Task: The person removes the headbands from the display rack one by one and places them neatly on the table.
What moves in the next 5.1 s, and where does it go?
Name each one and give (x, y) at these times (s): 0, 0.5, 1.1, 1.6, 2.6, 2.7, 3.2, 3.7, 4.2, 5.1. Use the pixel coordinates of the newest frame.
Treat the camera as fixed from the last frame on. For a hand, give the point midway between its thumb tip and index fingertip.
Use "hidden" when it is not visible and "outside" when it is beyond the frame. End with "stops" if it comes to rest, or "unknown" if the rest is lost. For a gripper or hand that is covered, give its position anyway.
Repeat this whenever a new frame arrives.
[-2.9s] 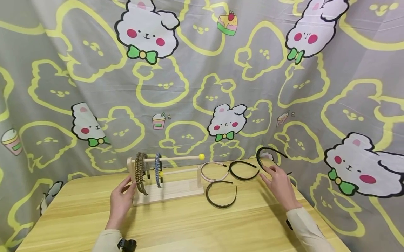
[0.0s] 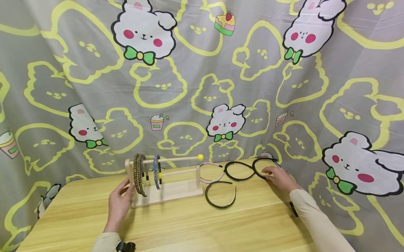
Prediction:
blue patterned headband: (157, 172) (157, 172) (157, 172) (157, 172) (157, 172) (157, 170) (159, 167) (167, 161) (190, 164) (211, 159)
right hand: (265, 176) (249, 164) (227, 157) (187, 168) (154, 172) (153, 172) (155, 171) (163, 172) (192, 186) (211, 180)

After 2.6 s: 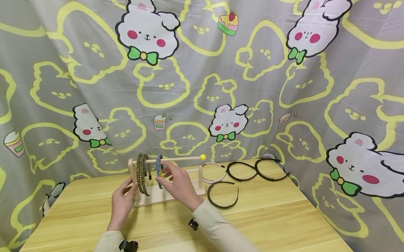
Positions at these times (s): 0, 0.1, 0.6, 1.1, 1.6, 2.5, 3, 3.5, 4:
blue patterned headband: (159, 170) (159, 170) (162, 166) (170, 161) (192, 164) (213, 159) (250, 170) (258, 185) (254, 193)
right hand: (156, 171) (156, 171) (157, 170) (165, 172) (195, 186) (213, 180) (246, 187) (253, 199) (248, 205)

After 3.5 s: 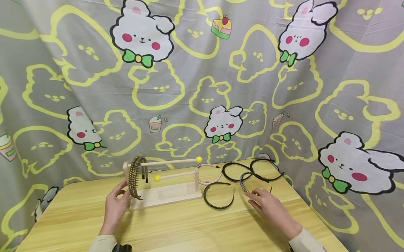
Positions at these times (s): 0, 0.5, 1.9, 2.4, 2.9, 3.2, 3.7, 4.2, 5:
blue patterned headband: (252, 185) (249, 192) stops
brown toothed headband: (136, 176) (136, 176) (136, 176) (136, 176) (136, 176) (136, 176) (137, 177) (139, 175) (156, 170)
right hand: (248, 199) (243, 205) (232, 195) (200, 181) (166, 174) (148, 176) (133, 176) (132, 173) (158, 166)

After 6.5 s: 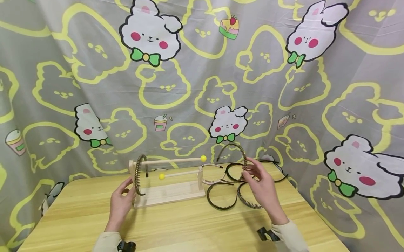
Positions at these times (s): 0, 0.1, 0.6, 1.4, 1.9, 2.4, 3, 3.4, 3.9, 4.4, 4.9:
brown toothed headband: (235, 160) (240, 163) (270, 175) (284, 191) (285, 195) (289, 197) stops
right hand: (244, 166) (250, 170) (270, 187) (284, 200) (283, 205) (270, 195) (226, 179) (196, 174) (156, 172) (134, 172) (135, 172)

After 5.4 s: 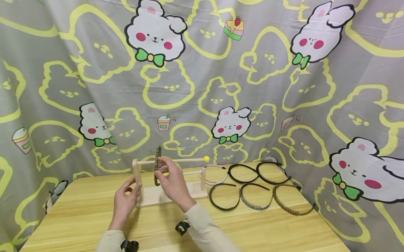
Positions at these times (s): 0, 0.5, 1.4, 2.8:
brown toothed headband: (158, 166) (176, 161) (210, 160) (192, 209)
right hand: (155, 166) (178, 162) (217, 163) (179, 225)

